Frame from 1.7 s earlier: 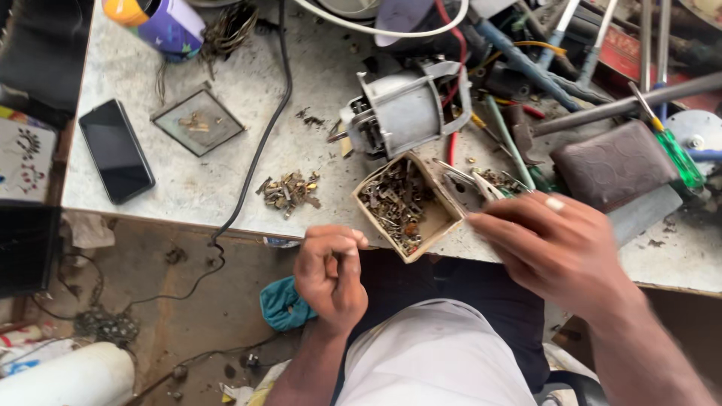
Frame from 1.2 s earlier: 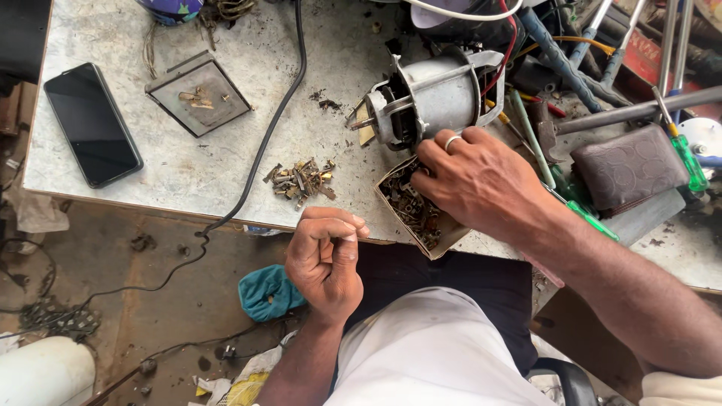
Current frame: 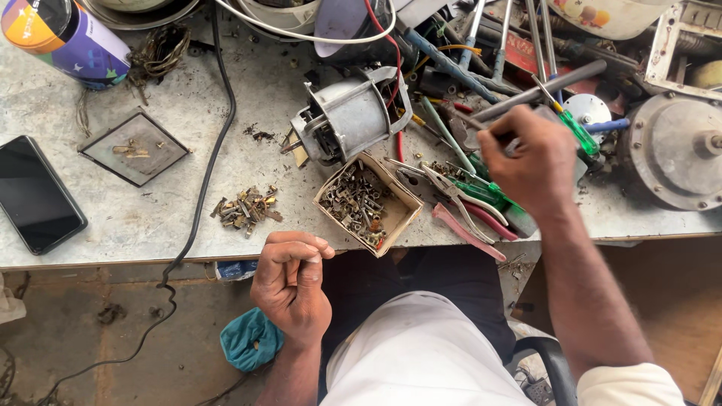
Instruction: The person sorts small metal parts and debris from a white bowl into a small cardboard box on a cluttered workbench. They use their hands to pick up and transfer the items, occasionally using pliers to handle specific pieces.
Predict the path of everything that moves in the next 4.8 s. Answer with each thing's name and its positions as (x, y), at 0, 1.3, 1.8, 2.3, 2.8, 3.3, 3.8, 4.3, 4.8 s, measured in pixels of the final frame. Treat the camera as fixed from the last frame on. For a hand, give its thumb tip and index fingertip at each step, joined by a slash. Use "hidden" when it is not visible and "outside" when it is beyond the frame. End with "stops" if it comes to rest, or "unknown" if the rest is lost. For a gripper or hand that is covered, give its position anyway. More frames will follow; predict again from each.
small silver metal clip: hidden hidden hidden hidden (368, 226) (369, 233) (351, 228) hidden hidden
left hand: (312, 250)/(313, 254) (359, 241)/(323, 206) (398, 262)/(325, 190) (385, 246)/(328, 193) (362, 241)/(344, 215) (365, 248)/(349, 236) (340, 238)/(323, 230) (224, 220)/(208, 215) (185, 236)/(176, 227)
right hand: (482, 133)/(499, 134) (421, 196)/(421, 179) (370, 215)/(360, 189) (363, 204)/(355, 183) (384, 226)/(379, 217) (385, 239)/(375, 215) (368, 229)/(367, 209) (377, 223)/(379, 198) (389, 184)/(383, 174)

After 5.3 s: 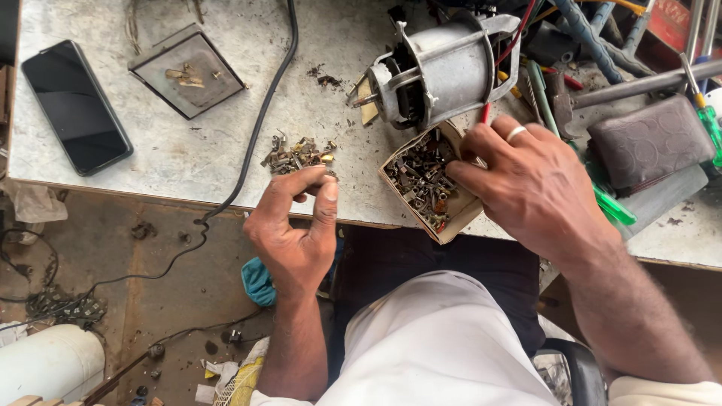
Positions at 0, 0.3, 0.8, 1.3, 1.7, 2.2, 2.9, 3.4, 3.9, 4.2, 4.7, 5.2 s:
bunch of dark flat metal strips: hidden hidden hidden hidden (461, 181) (454, 226) (371, 212) (362, 198) (389, 214) (388, 213) (348, 199) (347, 195)
left hand: (335, 184)/(321, 171) (353, 186)/(339, 173) (355, 185)/(343, 173) (360, 187)/(348, 174) (392, 200)/(383, 185) (453, 242)/(449, 220) (346, 201)/(367, 209) (342, 189)/(359, 189) (384, 218)/(392, 192) (343, 209)/(378, 186) (341, 208)/(336, 174) (358, 203)/(338, 168)
right hand: (478, 186)/(455, 170) (463, 197)/(444, 170) (491, 181)/(467, 160) (466, 177)/(447, 162) (478, 187)/(479, 161) (473, 227)/(461, 214) (507, 155)/(514, 147) (456, 171)/(462, 165) (481, 190)/(476, 184) (474, 182)/(466, 173) (408, 184)/(418, 169) (418, 178)/(428, 170)

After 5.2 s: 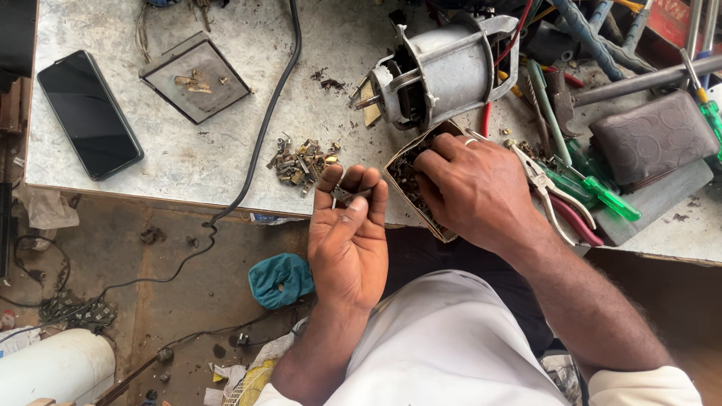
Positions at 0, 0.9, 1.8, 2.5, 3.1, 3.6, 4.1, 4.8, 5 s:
bunch of dark flat metal strips: (349, 195) (368, 203) (381, 212) (380, 209) (359, 210) stops
small brass terminal piece: hidden hidden hidden hidden hidden hidden hidden (465, 182) (532, 208)
left hand: (360, 203)/(340, 169) (338, 194)/(356, 178) (350, 198)/(369, 187) (347, 200)/(369, 183) (333, 197)/(355, 196) (336, 194)/(356, 197) (337, 195)/(358, 197) (340, 200)/(361, 202) (342, 197)/(362, 201)
right hand: (419, 178)/(429, 170) (460, 156)/(455, 144) (468, 190)/(460, 178) (461, 181)/(463, 164) (437, 182)/(444, 169) (439, 186)/(442, 174) (456, 179)/(462, 168) (476, 193)/(483, 172) (562, 211)/(552, 194)

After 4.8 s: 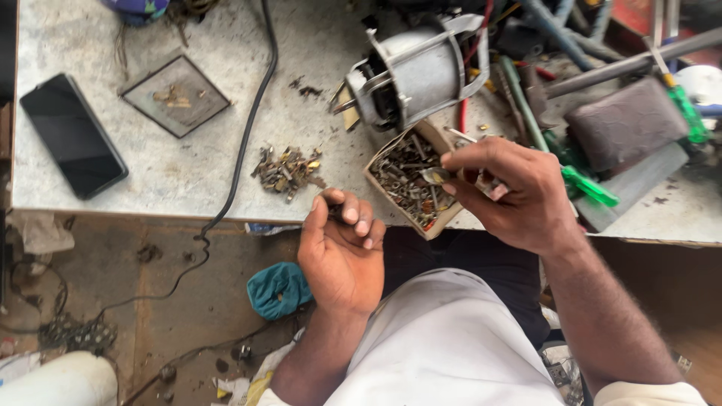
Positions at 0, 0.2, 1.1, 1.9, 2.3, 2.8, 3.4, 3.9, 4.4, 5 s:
bunch of dark flat metal strips: (335, 211) (336, 210) (361, 206) (317, 234) (184, 229) (193, 226) (305, 220) (384, 243) (537, 334) hidden
small brass terminal piece: (434, 176) (501, 197) (212, 122) hidden hidden hidden hidden hidden hidden hidden
left hand: (315, 204)/(336, 204) (315, 201)/(336, 203) (340, 185)/(354, 192) (287, 199)/(306, 209) (160, 223)/(178, 222) (166, 224)/(183, 216) (275, 208)/(291, 203) (350, 232)/(386, 234) (393, 214)/(462, 206) unknown
right hand: (447, 187)/(450, 165) (529, 197)/(520, 182) (215, 115)/(224, 103) (320, 122)/(312, 112) (351, 124)/(339, 124) (267, 159)/(252, 147) (336, 242)/(319, 212) (395, 259)/(392, 230) (551, 353)/(536, 333) (633, 208)/(629, 203)

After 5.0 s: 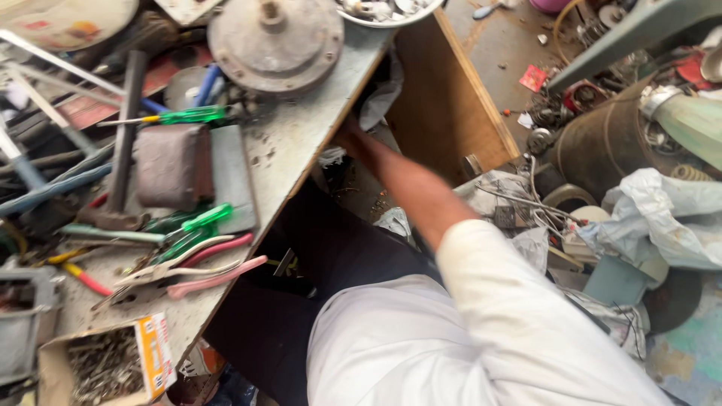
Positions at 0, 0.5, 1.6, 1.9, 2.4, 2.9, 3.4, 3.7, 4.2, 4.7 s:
right hand: (322, 114)/(322, 110) (339, 122)/(333, 112) (134, 372)/(93, 400) (167, 393)/(136, 388) outside (146, 405)/outside outside outside outside outside

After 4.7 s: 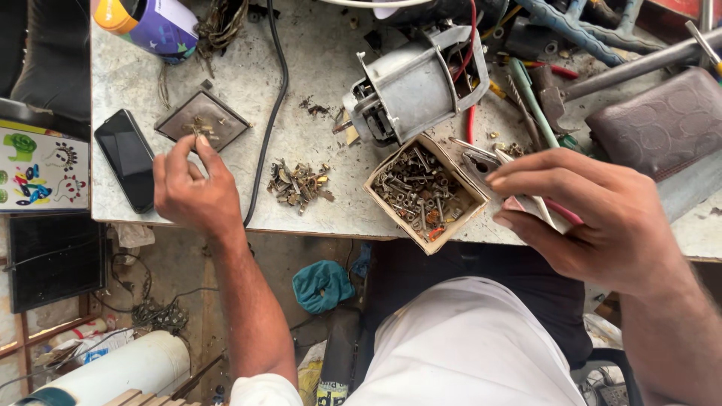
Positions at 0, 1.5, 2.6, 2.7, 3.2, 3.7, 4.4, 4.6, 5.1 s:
left hand: (201, 143)/(194, 141) (354, 212)/(353, 203) (362, 212)/(361, 206) (362, 212)/(361, 205) (357, 211)/(360, 206) stops
right hand: (499, 214)/(500, 185) (497, 201)/(471, 180) (441, 207)/(437, 191) (442, 207)/(442, 194) (431, 192)/(428, 175) (425, 191)/(406, 170) (454, 170)/(443, 155) (441, 206)/(428, 196) (471, 190)/(456, 185)

